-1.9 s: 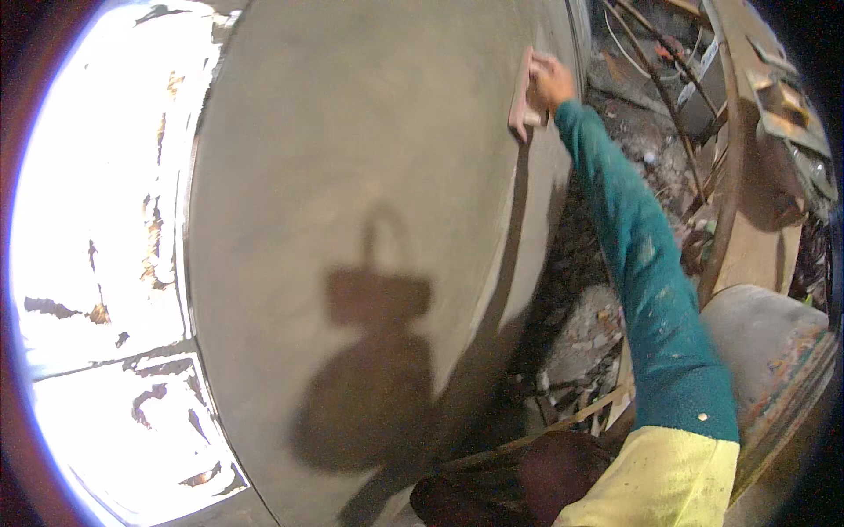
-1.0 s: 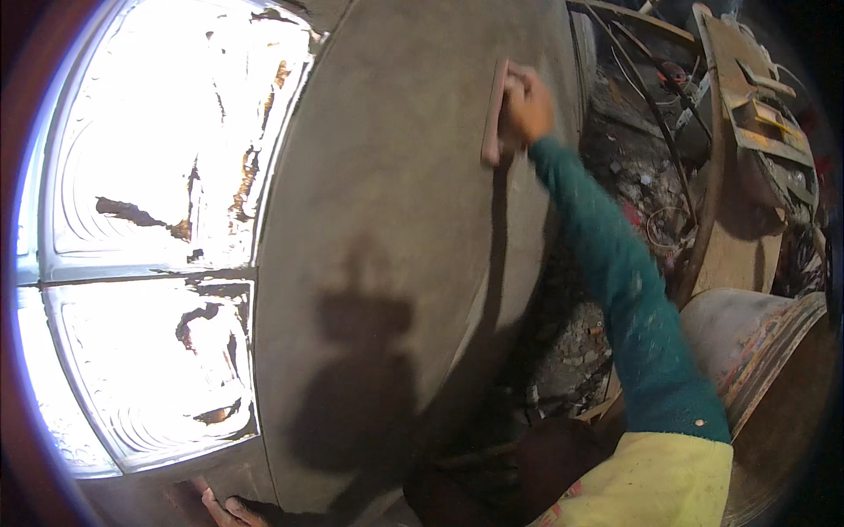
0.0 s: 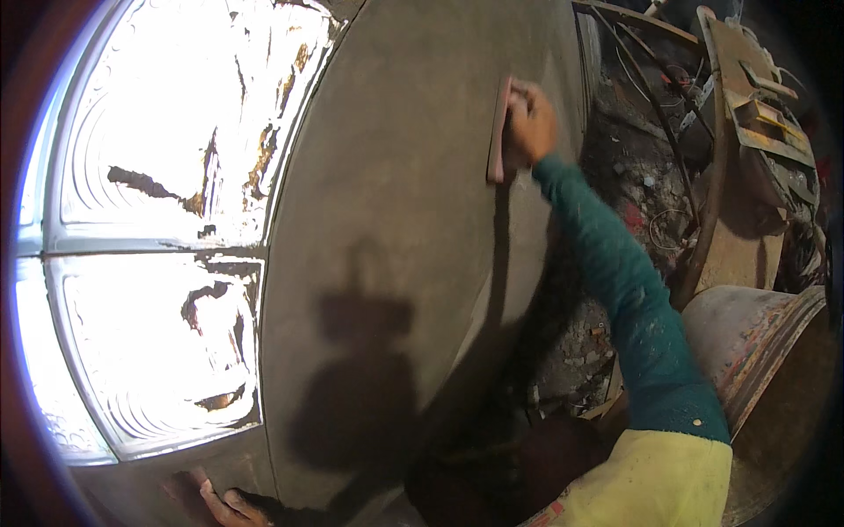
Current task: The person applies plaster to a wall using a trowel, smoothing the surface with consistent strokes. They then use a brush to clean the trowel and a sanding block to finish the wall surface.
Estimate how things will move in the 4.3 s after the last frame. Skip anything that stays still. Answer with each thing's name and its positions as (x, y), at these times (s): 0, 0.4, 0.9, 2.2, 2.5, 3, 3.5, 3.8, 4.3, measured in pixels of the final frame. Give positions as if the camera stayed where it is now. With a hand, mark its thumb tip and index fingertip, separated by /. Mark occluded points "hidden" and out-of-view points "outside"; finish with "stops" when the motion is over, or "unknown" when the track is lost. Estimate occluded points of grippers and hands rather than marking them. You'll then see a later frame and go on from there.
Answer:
pink plastering float with wooden handle: (502, 129) (495, 47) outside hidden hidden (375, 212) (351, 265) (290, 425) (318, 473)
left hand: (224, 487)/(205, 475) (228, 478)/(209, 471) (237, 474)/(212, 461) (247, 479)/(220, 477) (248, 486)/(222, 484) (249, 492)/(224, 488) (231, 450)/(215, 437) outside/(273, 522) outside
right hand: (516, 96)/(513, 79) (492, 18)/(489, 5) outside outside outside (401, 175)/(375, 147) (337, 238)/(324, 198) (312, 438)/(294, 420) (341, 475)/(307, 476)

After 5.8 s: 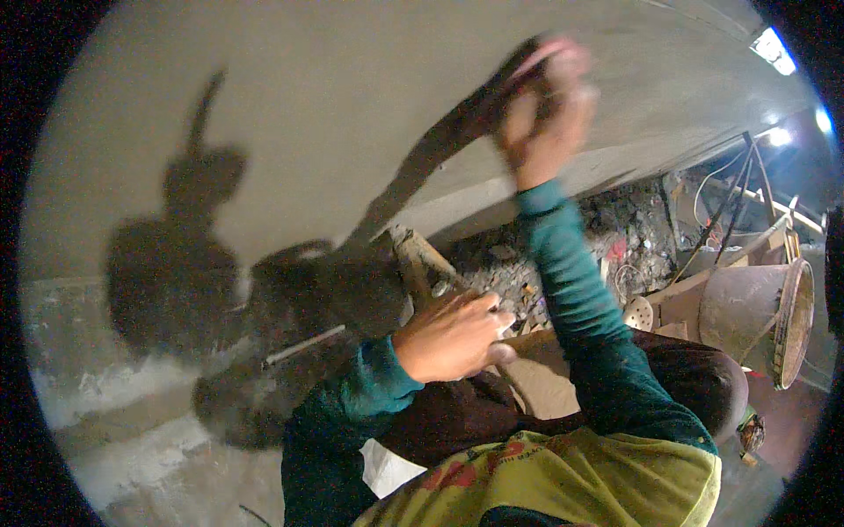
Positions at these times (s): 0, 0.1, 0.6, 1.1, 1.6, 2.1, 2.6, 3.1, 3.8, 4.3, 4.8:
pink plastering float with wooden handle: (543, 79) (467, 147) (458, 205) (466, 244) (358, 310) (300, 283) (222, 284) (161, 284) (265, 259) (242, 262) (236, 260)
left hand: (509, 356)/(506, 318) (505, 353)/(500, 317) (499, 352)/(488, 319) (377, 277)/(392, 275) (390, 322)/(391, 309) (341, 307)/(328, 288) unknown
right hand: (517, 104)/(547, 73) (469, 160)/(482, 133) (490, 192)/(507, 182) (477, 235)/(461, 227) (349, 289)/(324, 271) (291, 284)/(264, 257) (373, 250)/(368, 239) (461, 278)/(460, 264) (503, 308)/(501, 289) (510, 305)/(506, 287) (487, 300)/(487, 283)

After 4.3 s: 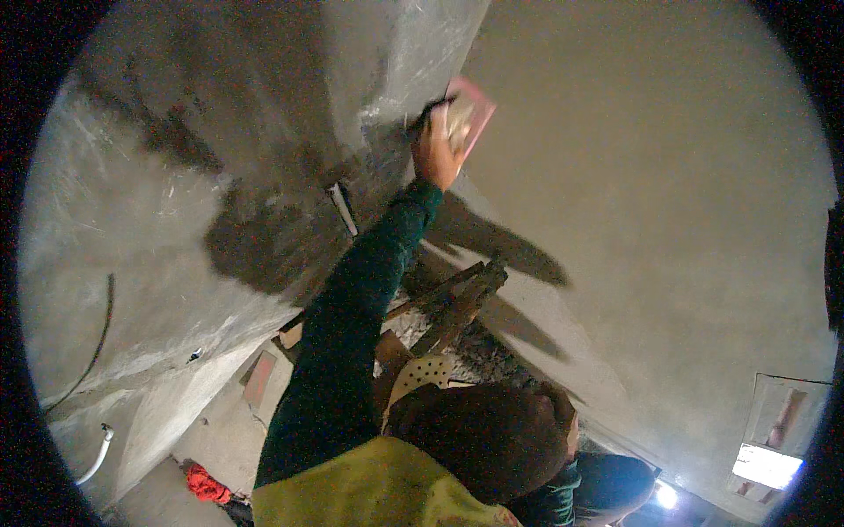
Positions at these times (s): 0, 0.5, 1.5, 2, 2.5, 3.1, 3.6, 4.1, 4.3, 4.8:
pink plastering float with wooden handle: (463, 117) (470, 112) (487, 99) (488, 147) hidden (775, 294) (801, 300) hidden (649, 325) hidden
left hand: (467, 134)/(447, 107) outside (487, 105)/(465, 76) (496, 165)/(470, 140) unknown
right hand: (538, 404)/(541, 390) (542, 388)/(544, 377) (526, 400)/(529, 387) (527, 413)/(533, 397) (557, 406)/(561, 390) (702, 331)/(756, 336) (773, 302)/(807, 328) unknown

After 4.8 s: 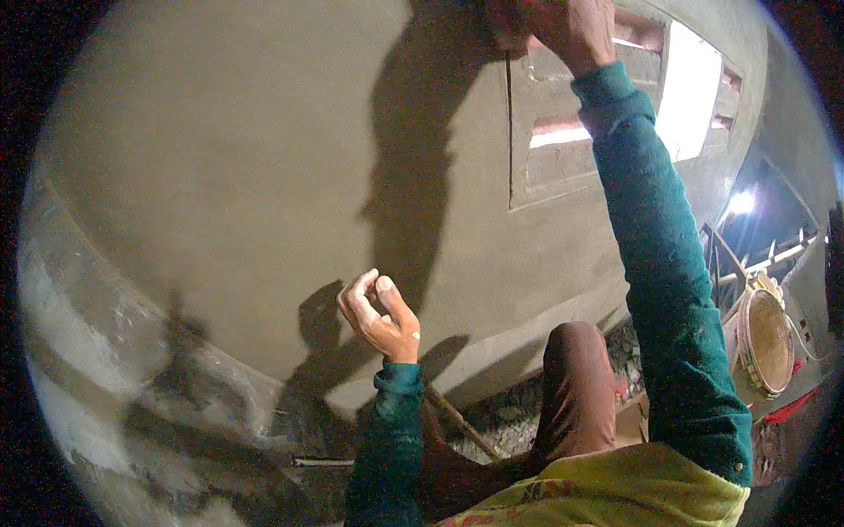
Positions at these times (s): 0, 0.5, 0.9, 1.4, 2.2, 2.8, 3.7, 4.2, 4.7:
pink plastering float with wooden handle: (517, 20) (467, 282) (510, 114) (502, 156) (511, 205) (572, 20) (684, 5) outside (669, 4)
left hand: (383, 278)/(372, 273) (372, 273)/(363, 269) (372, 275)/(363, 272) (370, 272)/(360, 269) (374, 281)/(367, 279) (425, 278)/(413, 276) (399, 284)/(390, 284) (378, 290)/(368, 289) (395, 273)/(384, 272)
right hand: outside (478, 290)/(488, 270) (499, 81)/(525, 68) (499, 194)/(525, 171) (488, 253)/(520, 230) (590, 53)/(605, 30) (671, 13)/outside outside (672, 3)/outside

